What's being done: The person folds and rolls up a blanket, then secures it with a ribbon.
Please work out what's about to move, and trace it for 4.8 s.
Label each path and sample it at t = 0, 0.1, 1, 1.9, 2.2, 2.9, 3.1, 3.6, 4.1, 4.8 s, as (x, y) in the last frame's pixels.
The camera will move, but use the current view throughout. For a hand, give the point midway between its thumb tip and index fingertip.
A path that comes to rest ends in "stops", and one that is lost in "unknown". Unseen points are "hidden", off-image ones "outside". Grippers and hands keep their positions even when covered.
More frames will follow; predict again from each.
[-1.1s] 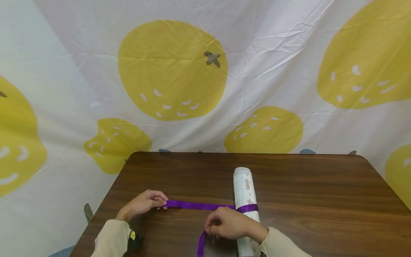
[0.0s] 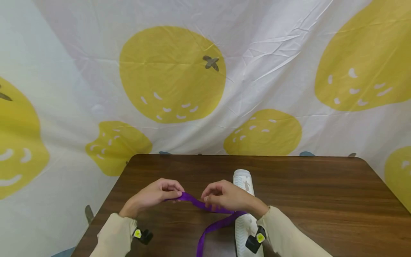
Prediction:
purple satin ribbon: (223, 213) (224, 212) (224, 212) (232, 215) (237, 214) (243, 209) stops
left hand: (186, 191) (189, 191) (197, 188) (210, 209) (214, 216) (210, 214) (209, 214) (209, 215) (209, 215) (209, 206)
right hand: (206, 196) (205, 193) (206, 194) (233, 199) (245, 200) (278, 201) (286, 205) (295, 218) (300, 224) (304, 228)

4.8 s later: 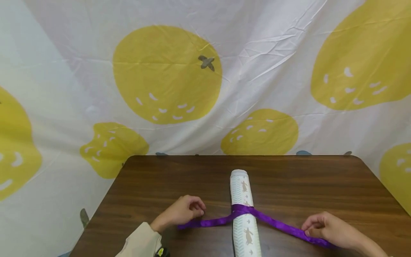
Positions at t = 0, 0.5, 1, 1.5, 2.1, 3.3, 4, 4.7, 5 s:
left hand: (207, 207) (227, 197) (245, 192) (246, 198) (246, 201) (247, 199) (246, 200) (233, 204) (232, 209)
right hand: (301, 227) (296, 220) (259, 203) (249, 203) (247, 208) (247, 203) stops

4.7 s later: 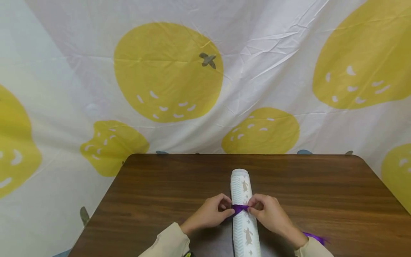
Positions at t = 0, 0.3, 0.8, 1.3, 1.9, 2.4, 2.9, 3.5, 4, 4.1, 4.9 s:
left hand: (234, 203) (233, 208) (229, 210) stops
right hand: (248, 203) (249, 203) (248, 205) (248, 204) (248, 201) (251, 208) (255, 211) (261, 212) (265, 210) (265, 209) (275, 208)

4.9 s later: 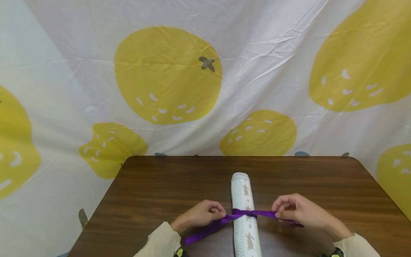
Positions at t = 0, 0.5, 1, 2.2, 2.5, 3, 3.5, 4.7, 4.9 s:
left hand: (226, 212) (225, 212) (224, 210) (218, 213) (223, 214) (227, 219) (233, 211) (235, 205) (234, 205)
right hand: (273, 209) (277, 210) (281, 213) (281, 216) (282, 217) (282, 217) (281, 216) (283, 215) (282, 210)

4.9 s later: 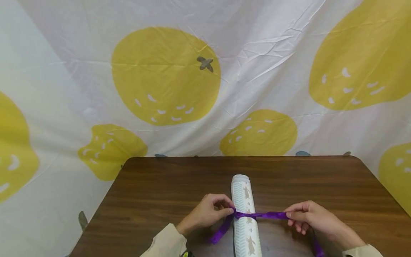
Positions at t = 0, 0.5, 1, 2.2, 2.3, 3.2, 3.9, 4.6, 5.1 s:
purple satin ribbon: (245, 215) (244, 215) (240, 214) (237, 214) stops
right hand: (283, 210) (263, 195) (241, 181) (231, 190) (234, 192) (236, 204) stops

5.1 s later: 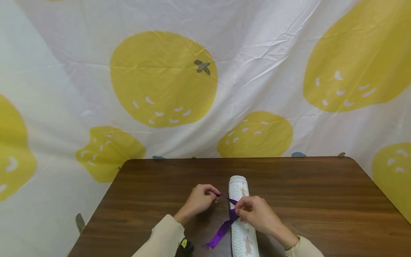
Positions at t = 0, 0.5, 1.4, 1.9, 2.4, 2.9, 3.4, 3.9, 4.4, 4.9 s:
purple satin ribbon: (232, 213) (231, 213) (232, 216) (239, 216) (238, 221) (247, 223) (238, 222) (238, 222) (237, 220) (236, 216)
left hand: (219, 191) (211, 198) (230, 227) (250, 228) (264, 244) (246, 221) (236, 204) stops
right hand: (236, 207) (235, 206) (236, 207) (237, 205) (238, 206) (239, 206) (238, 206) (236, 206) (238, 205) (240, 217)

